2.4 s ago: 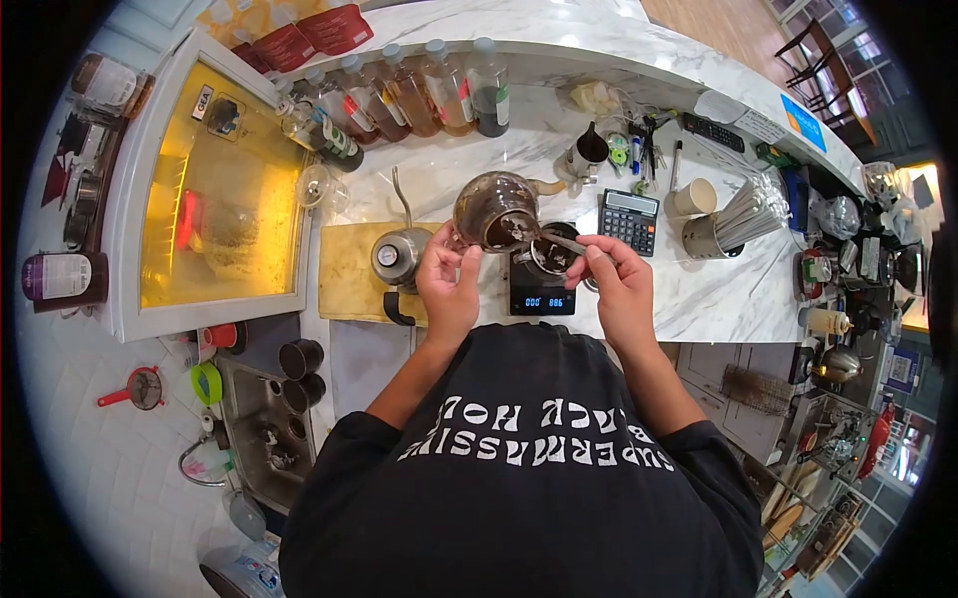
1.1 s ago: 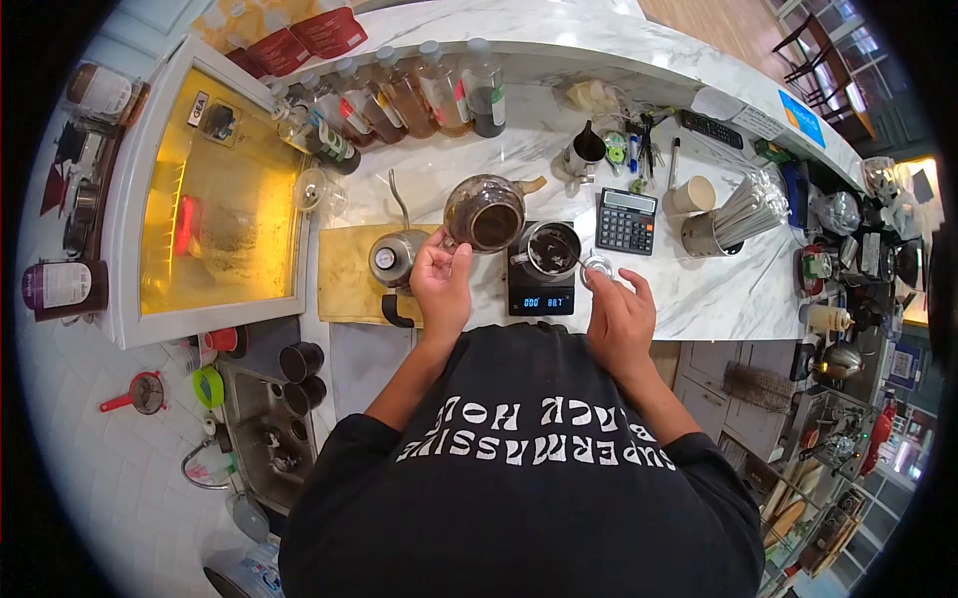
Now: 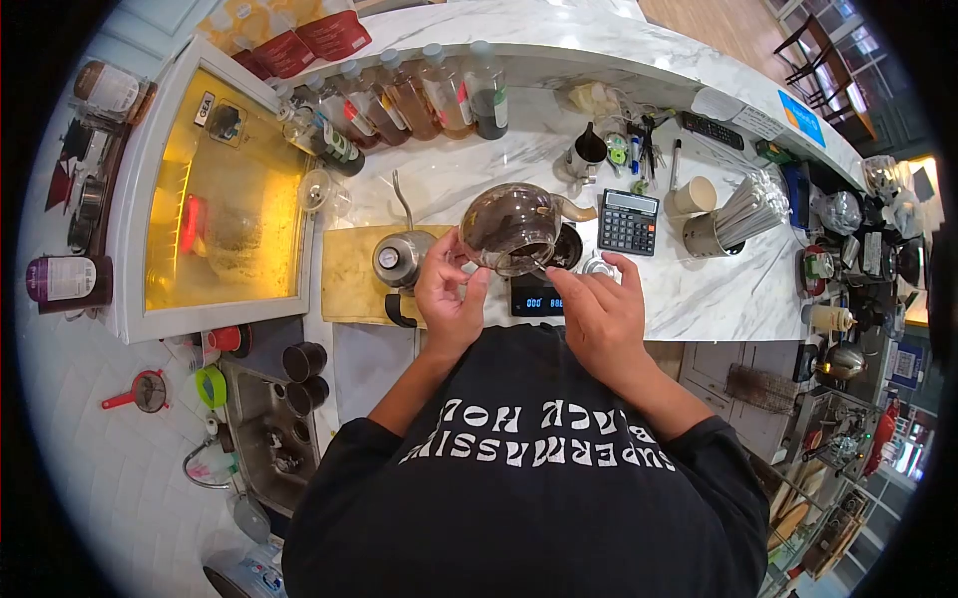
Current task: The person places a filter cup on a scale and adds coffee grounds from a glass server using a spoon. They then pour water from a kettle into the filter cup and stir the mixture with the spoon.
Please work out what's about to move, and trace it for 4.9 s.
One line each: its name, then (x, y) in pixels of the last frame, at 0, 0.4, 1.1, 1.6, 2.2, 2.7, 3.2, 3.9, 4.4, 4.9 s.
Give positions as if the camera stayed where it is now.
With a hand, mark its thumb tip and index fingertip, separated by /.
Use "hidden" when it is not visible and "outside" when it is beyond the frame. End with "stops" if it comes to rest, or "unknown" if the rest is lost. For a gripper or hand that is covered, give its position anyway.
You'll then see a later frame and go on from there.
glass coffee server: (510, 227) (509, 228) (503, 213) (489, 206) (490, 204) (507, 181) (503, 168) stops
spoon: (539, 266) (534, 266) (553, 246) (597, 249) (598, 239) (534, 196) (519, 149) stops
left hand: (484, 266)/(463, 273) (484, 265)/(465, 272) (485, 251)/(469, 261) (471, 240)/(461, 252) (467, 241)/(454, 253) (478, 206)/(471, 224) (485, 179)/(481, 191) (485, 192)/(472, 196) (466, 298)/(454, 289) (417, 327)/(408, 318)
right hand: (572, 294)/(555, 268) (558, 290)/(549, 270) (590, 252)/(575, 242) (636, 268)/(627, 255) (625, 264)/(618, 246) (582, 216)/(581, 172) (631, 199)/(628, 182) (622, 217)/(622, 188) (636, 254)/(639, 222) (596, 305)/(596, 286)

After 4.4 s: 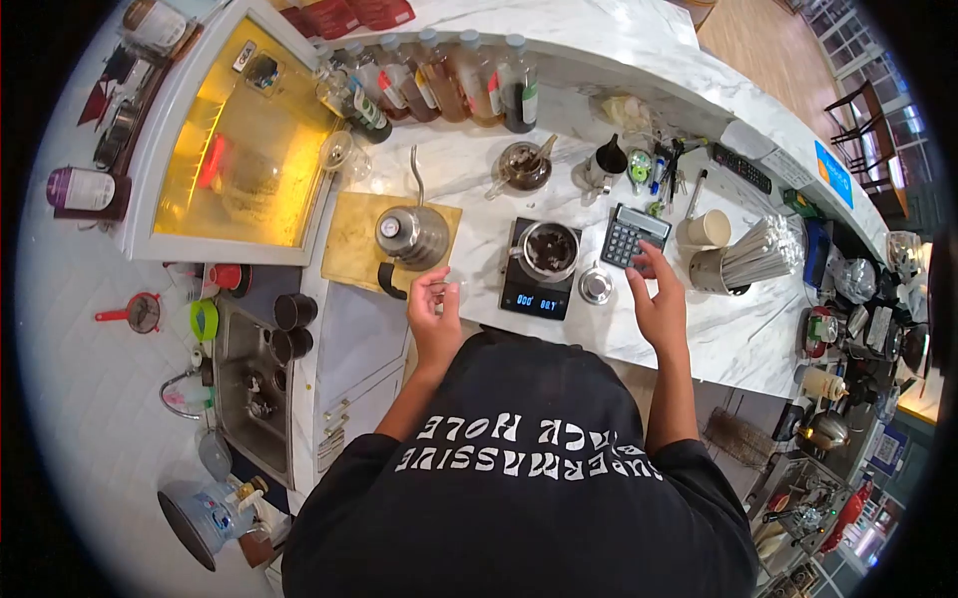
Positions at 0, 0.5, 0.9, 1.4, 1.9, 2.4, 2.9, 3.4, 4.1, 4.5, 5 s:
steel gooseneck kettle: (412, 236) (412, 236) (412, 236) (410, 236) (403, 233) (451, 318) (599, 379) (611, 355) (636, 345) (640, 348) (644, 344)
clear plastic lid: (457, 281) (457, 281) (457, 281) (457, 281) (456, 285) (456, 288) (456, 291) (452, 287) (485, 232) stops
left hand: (455, 281)/(446, 269) (402, 298)/(396, 288) (333, 298)/(331, 291) (306, 293)/(306, 285) (302, 299)/(303, 292) (358, 287)/(359, 279) (466, 307)/(459, 267) (463, 300)/(447, 266) (489, 260)/(458, 223) (482, 277)/(462, 243) (483, 277)/(468, 249)
right hand: (631, 271)/(641, 240) (580, 314)/(584, 295) (448, 310)/(460, 289) (377, 275)/(385, 274) (384, 265)/(387, 287) (459, 371)/(466, 396) (621, 437)/(621, 461) (655, 404)/(659, 400) (691, 383)/(679, 410) (686, 379)/(677, 402) (693, 370)/(684, 398)

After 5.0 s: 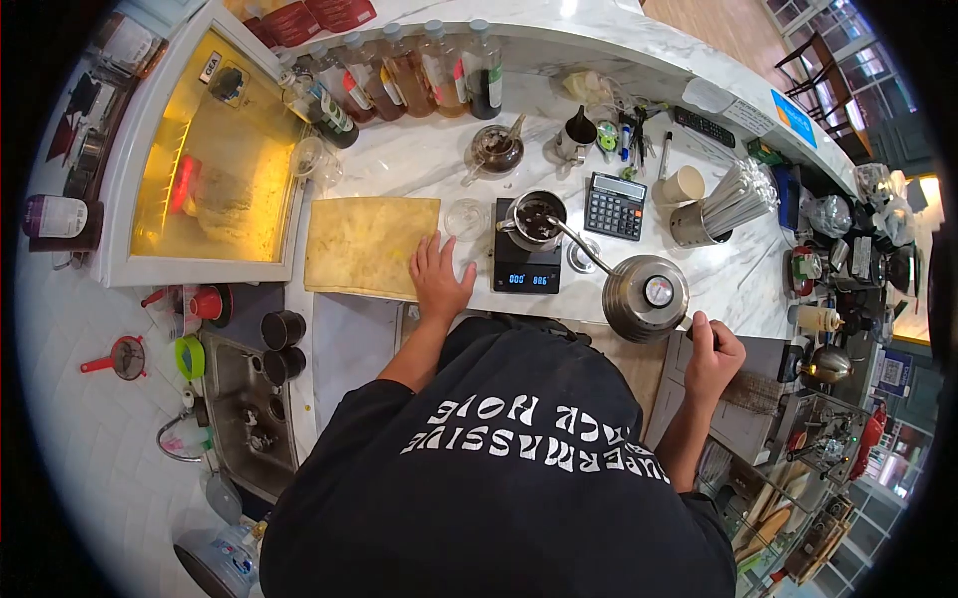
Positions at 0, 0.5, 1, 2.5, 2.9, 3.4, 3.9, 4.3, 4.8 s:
steel gooseneck kettle: (645, 298) (654, 290) (665, 298) (659, 277) (670, 286) (655, 299) (672, 295) (665, 300) (667, 289)
right hand: (700, 309)/(697, 339) (709, 304)/(709, 337) (718, 312)/(718, 342) (713, 289)/(713, 314) (725, 297)/(722, 326) (707, 312)/(710, 337) (725, 311)/(723, 339) (721, 312)/(723, 344) (725, 305)/(719, 334)

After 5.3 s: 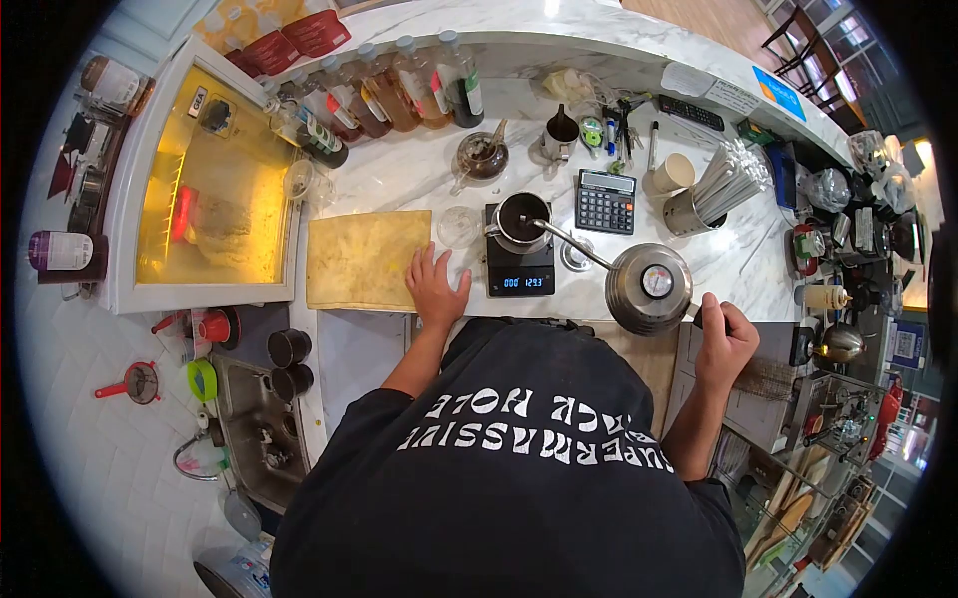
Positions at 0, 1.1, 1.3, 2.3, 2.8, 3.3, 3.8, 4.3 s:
steel gooseneck kettle: (648, 289) (643, 299) (646, 309) (611, 338) (621, 334) (608, 326) stops
right hand: (709, 293)/(710, 326) (701, 308)/(696, 337) (700, 323)/(695, 354) (673, 353)/(660, 389) (679, 350)/(668, 391) (674, 342)/(661, 382) stops

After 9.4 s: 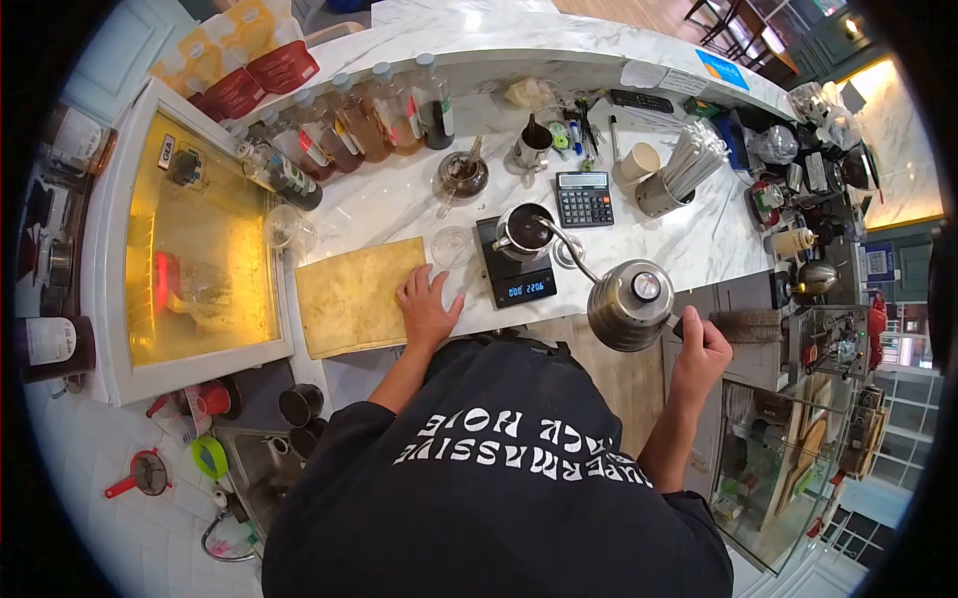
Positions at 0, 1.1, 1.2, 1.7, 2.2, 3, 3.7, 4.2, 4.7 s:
steel gooseneck kettle: (630, 305) (622, 315) (621, 312) (624, 317) (634, 316) (628, 318) (626, 314) (618, 312) (574, 354)
right hand: (691, 304)/(684, 338) (682, 313)/(679, 348) (680, 311)/(677, 346) (683, 313)/(683, 351) (689, 316)/(684, 349) (685, 314)/(683, 350) (686, 307)/(688, 348) (668, 318)/(673, 341) (618, 353)/(627, 366)

